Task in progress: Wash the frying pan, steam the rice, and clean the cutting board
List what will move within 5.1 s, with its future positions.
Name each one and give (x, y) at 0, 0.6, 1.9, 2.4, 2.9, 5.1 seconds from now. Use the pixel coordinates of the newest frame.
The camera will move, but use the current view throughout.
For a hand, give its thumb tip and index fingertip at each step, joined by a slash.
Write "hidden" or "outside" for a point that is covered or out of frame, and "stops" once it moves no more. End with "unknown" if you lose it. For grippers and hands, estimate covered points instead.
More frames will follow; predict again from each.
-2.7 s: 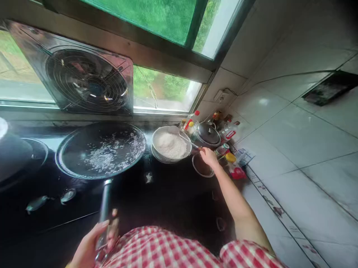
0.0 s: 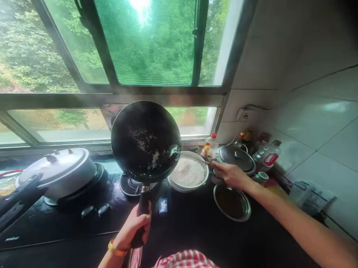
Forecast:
black frying pan: (146, 144) (170, 140) (173, 143) (176, 142) (176, 141) (180, 140)
slotted spoon with wooden handle: (197, 159) (194, 154) (204, 158) (203, 156) (203, 142) (212, 162)
left hand: (152, 215)/(149, 213) (176, 213)/(171, 209) (178, 213)/(172, 208) (180, 211)/(175, 207) (181, 210)/(175, 206) (184, 213)/(178, 209)
right hand: (220, 171)/(211, 162) (217, 174)/(210, 162) (222, 173)/(217, 163) (221, 172)/(216, 161) (219, 161)/(216, 151) (230, 181)/(225, 170)

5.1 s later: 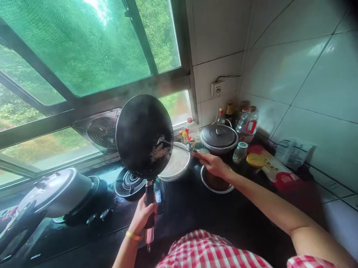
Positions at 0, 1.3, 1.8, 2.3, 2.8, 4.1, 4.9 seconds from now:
slotted spoon with wooden handle: (183, 149) (185, 153) (192, 152) (200, 154) (195, 135) (191, 152) (189, 142)
right hand: (203, 162)/(197, 153) (205, 160)/(199, 152) (215, 159)/(207, 152) (224, 161)/(217, 153) (219, 142)/(209, 134) (215, 156)/(206, 149) (210, 150)/(203, 142)

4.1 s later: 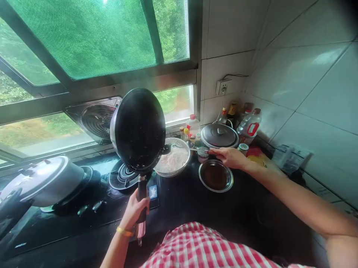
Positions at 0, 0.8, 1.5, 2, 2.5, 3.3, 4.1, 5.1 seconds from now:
black frying pan: (139, 132) (141, 134) (112, 145) (117, 165) stops
slotted spoon with wooden handle: (193, 150) (192, 140) (198, 167) (184, 172) (183, 175) (187, 165) (187, 166) (131, 172)
left hand: (150, 198)/(147, 195) (152, 197)/(148, 196) (129, 197)/(129, 197) (117, 202)/(118, 199) (109, 194)/(109, 194) (164, 147)/(167, 147) (161, 143)/(163, 144) (95, 171)/(97, 181)
right hand: (217, 155)/(208, 148) (214, 149)/(206, 141) (210, 185)/(205, 178) (193, 197)/(194, 188) (192, 198)/(192, 188) (199, 187)/(196, 177) (198, 187)/(195, 177) (137, 181)/(136, 182)

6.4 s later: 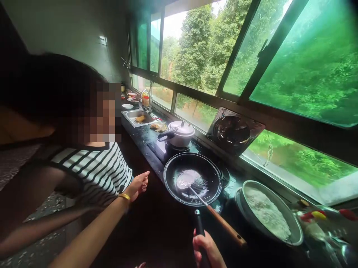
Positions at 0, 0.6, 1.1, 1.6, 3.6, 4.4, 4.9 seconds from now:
black frying pan: (193, 180) (132, 169) (115, 131) (137, 116) stops
slotted spoon with wooden handle: (204, 203) (139, 181) (118, 135) (137, 116) (124, 114) (125, 106) (127, 105)
left hand: (150, 171)/(147, 178) (105, 177)/(96, 185) (78, 141)/(71, 149) (118, 107)/(119, 110) unknown
right hand: (195, 237)/(195, 234) (128, 212)/(128, 211) (111, 149)/(111, 150) (131, 122)/(132, 124) (124, 115)/(121, 114) (120, 107)/(122, 110) (121, 105)/(123, 109)

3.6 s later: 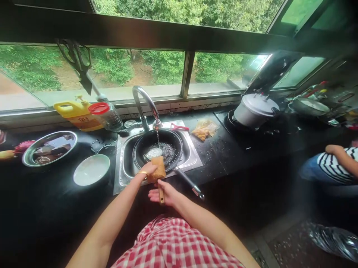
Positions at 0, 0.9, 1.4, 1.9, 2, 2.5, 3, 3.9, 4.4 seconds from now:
slotted spoon with wooden handle: (159, 179) (159, 167) (160, 163) (158, 164) (157, 165) (161, 163) (163, 163) (164, 161) (161, 163)
yellow-brown dishcloth: hidden (163, 146) (164, 143) (165, 146) (156, 142) (166, 144) (164, 140) (158, 140) (163, 141)
right hand: (157, 181)/(154, 187) (160, 182)/(162, 180) (157, 179)/(160, 176) (156, 179)/(159, 178) (155, 180)/(158, 177) (157, 178)/(160, 173) (158, 179)/(163, 172) (159, 177)/(164, 169) (156, 179)/(162, 172)

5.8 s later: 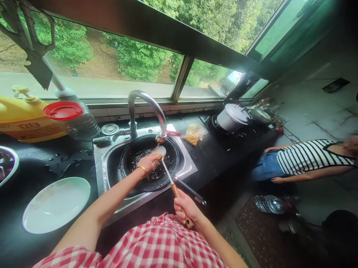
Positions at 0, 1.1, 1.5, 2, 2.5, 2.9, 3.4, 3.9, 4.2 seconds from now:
slotted spoon with wooden handle: (170, 178) (162, 182) (170, 178) (168, 179) (167, 180) (173, 172) (174, 175) (170, 179) (172, 178)
yellow-brown dishcloth: (157, 157) (150, 150) (153, 152) (160, 152) (154, 147) (152, 145) (144, 154) (154, 148) (156, 148)
left hand: (157, 159)/(160, 156) (156, 154)/(157, 151) (157, 156)/(158, 152) (160, 156)/(162, 154) (153, 148)/(154, 146) (153, 147)/(155, 145) (145, 151)/(146, 153) (156, 152)/(158, 151) (158, 154)/(162, 152)
right hand: (173, 199)/(171, 189) (168, 204)/(166, 197) (174, 198)/(171, 190) (172, 200)/(169, 192) (172, 202)/(168, 190) (188, 192)/(185, 184) (191, 200)/(188, 189) (189, 200)/(184, 188) (188, 197)/(184, 186)

